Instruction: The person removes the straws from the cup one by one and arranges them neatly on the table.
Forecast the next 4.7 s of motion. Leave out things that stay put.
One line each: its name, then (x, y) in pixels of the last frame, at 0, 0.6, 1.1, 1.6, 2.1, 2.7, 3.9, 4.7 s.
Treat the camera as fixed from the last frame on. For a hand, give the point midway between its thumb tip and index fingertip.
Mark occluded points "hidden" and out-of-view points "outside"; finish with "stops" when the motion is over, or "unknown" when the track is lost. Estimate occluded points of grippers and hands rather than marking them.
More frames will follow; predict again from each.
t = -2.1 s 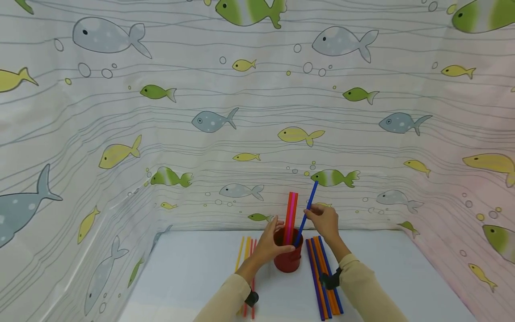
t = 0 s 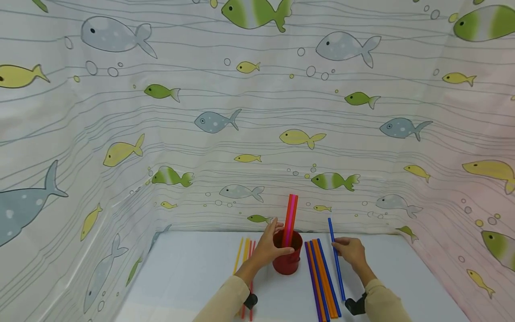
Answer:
blue straw: (336, 259) (335, 271) (333, 274) stops
right hand: (331, 244) (328, 258) (327, 261) (327, 261) (326, 240) (307, 222) (290, 220) (288, 223)

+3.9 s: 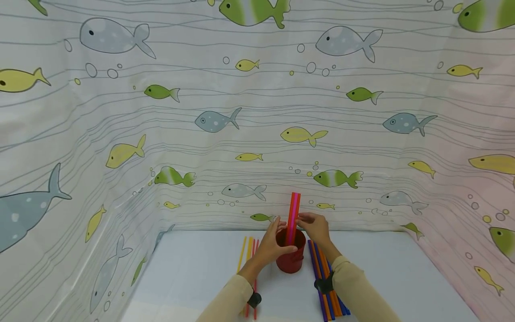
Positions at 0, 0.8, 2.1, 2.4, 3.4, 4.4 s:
red-orange straw: (296, 220) (296, 219) (317, 206) (327, 206) (343, 244) (343, 270)
right hand: (293, 219) (291, 221) (317, 195) (328, 196) (337, 227) (335, 257)

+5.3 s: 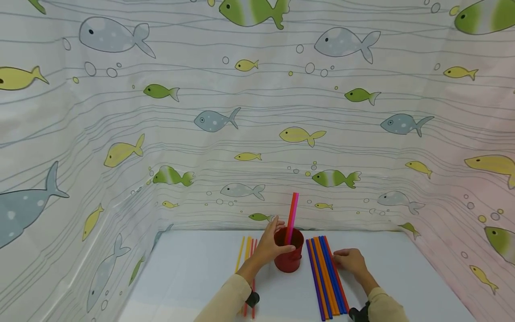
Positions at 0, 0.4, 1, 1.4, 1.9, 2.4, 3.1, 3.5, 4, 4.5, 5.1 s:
pink straw: (293, 219) (293, 219) (293, 219) (293, 219) (293, 219) (293, 218) (304, 213) (312, 208) (329, 208) (336, 234) (343, 259)
right hand: (331, 259) (328, 243) (304, 218) (293, 218) (289, 220) (288, 219) (302, 207) (313, 198) (330, 197) (336, 217) (338, 243)

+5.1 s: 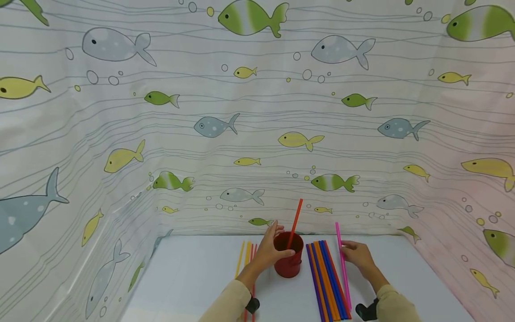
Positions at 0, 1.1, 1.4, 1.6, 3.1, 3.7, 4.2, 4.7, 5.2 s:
pink straw: (343, 264) (340, 276) stops
red-orange straw: (295, 224) (295, 224) (295, 224) (295, 224) (295, 224) (295, 223) (296, 223) (297, 218) (308, 203)
right hand: (338, 247) (333, 260) (332, 261) (332, 261) (299, 222) (292, 221) (291, 222) (294, 212) (311, 191)

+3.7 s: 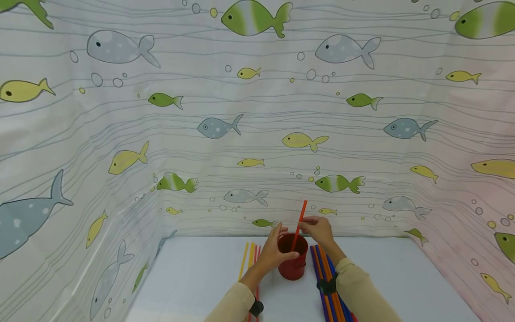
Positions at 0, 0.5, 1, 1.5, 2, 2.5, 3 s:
red-orange straw: (299, 225) (299, 226) (301, 220) (313, 205) (333, 211) (343, 248) (347, 265)
right hand: (296, 223) (295, 224) (299, 213) (315, 192) (333, 194) (336, 227) (339, 247)

